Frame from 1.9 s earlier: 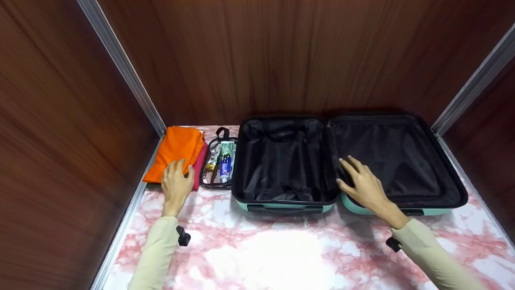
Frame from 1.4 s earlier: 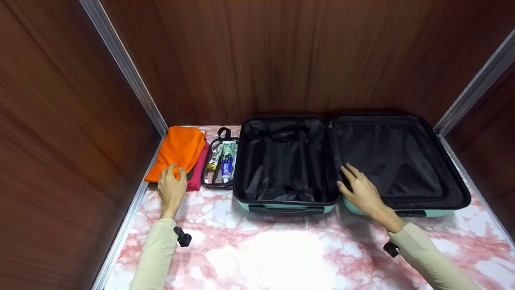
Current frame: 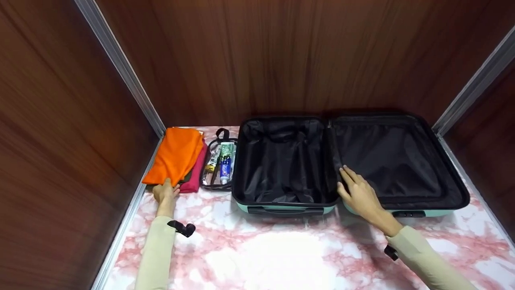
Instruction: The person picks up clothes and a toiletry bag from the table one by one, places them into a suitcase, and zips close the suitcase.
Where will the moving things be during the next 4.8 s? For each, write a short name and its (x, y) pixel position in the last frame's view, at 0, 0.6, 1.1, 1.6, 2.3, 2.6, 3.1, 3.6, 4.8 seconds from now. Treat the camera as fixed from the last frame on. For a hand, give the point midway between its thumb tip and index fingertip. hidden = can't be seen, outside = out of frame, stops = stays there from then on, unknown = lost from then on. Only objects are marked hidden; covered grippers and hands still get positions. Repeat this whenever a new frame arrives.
left hand: (169, 179) (174, 177) (174, 173) (175, 172) (173, 171) (166, 172) (166, 169) (165, 163) (170, 168)

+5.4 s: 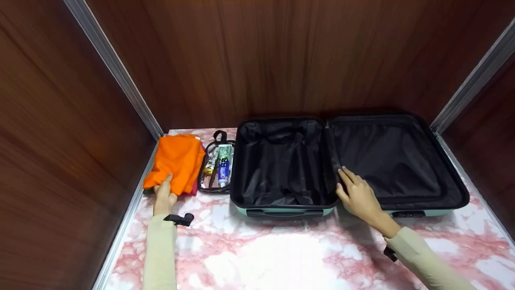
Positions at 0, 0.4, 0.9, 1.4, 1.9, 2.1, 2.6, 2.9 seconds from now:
left hand: (172, 173) (174, 174) (171, 171) (171, 160) (173, 167) (173, 170) (172, 156) unknown

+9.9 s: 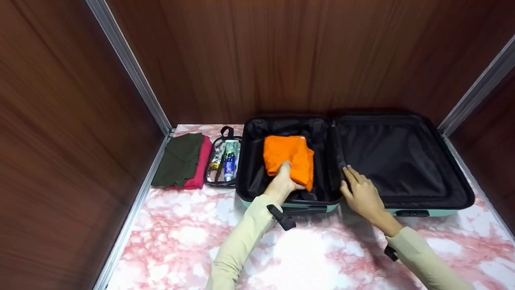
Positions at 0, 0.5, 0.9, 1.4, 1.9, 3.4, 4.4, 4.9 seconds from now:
left hand: (300, 161) (308, 158) (300, 157) (299, 179) (295, 173) (295, 172) (287, 157) (284, 155)

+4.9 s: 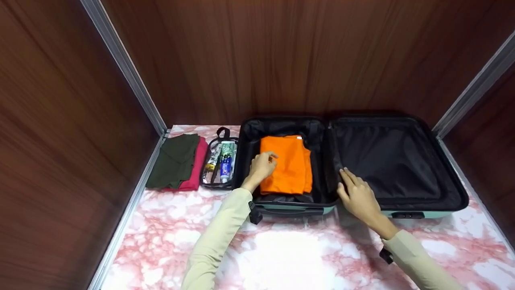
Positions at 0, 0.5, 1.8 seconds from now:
left hand: (280, 157) (275, 155) (243, 145)

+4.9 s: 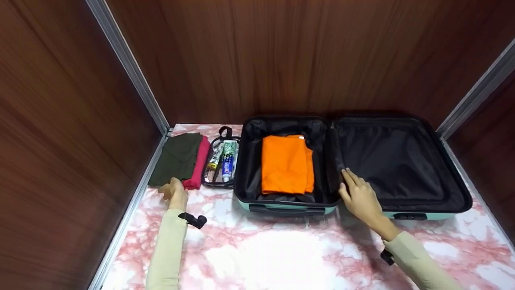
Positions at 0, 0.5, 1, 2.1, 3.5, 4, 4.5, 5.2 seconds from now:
left hand: (173, 182) (175, 179) (166, 179) (177, 171) (181, 173) (178, 170) (173, 169) (174, 163)

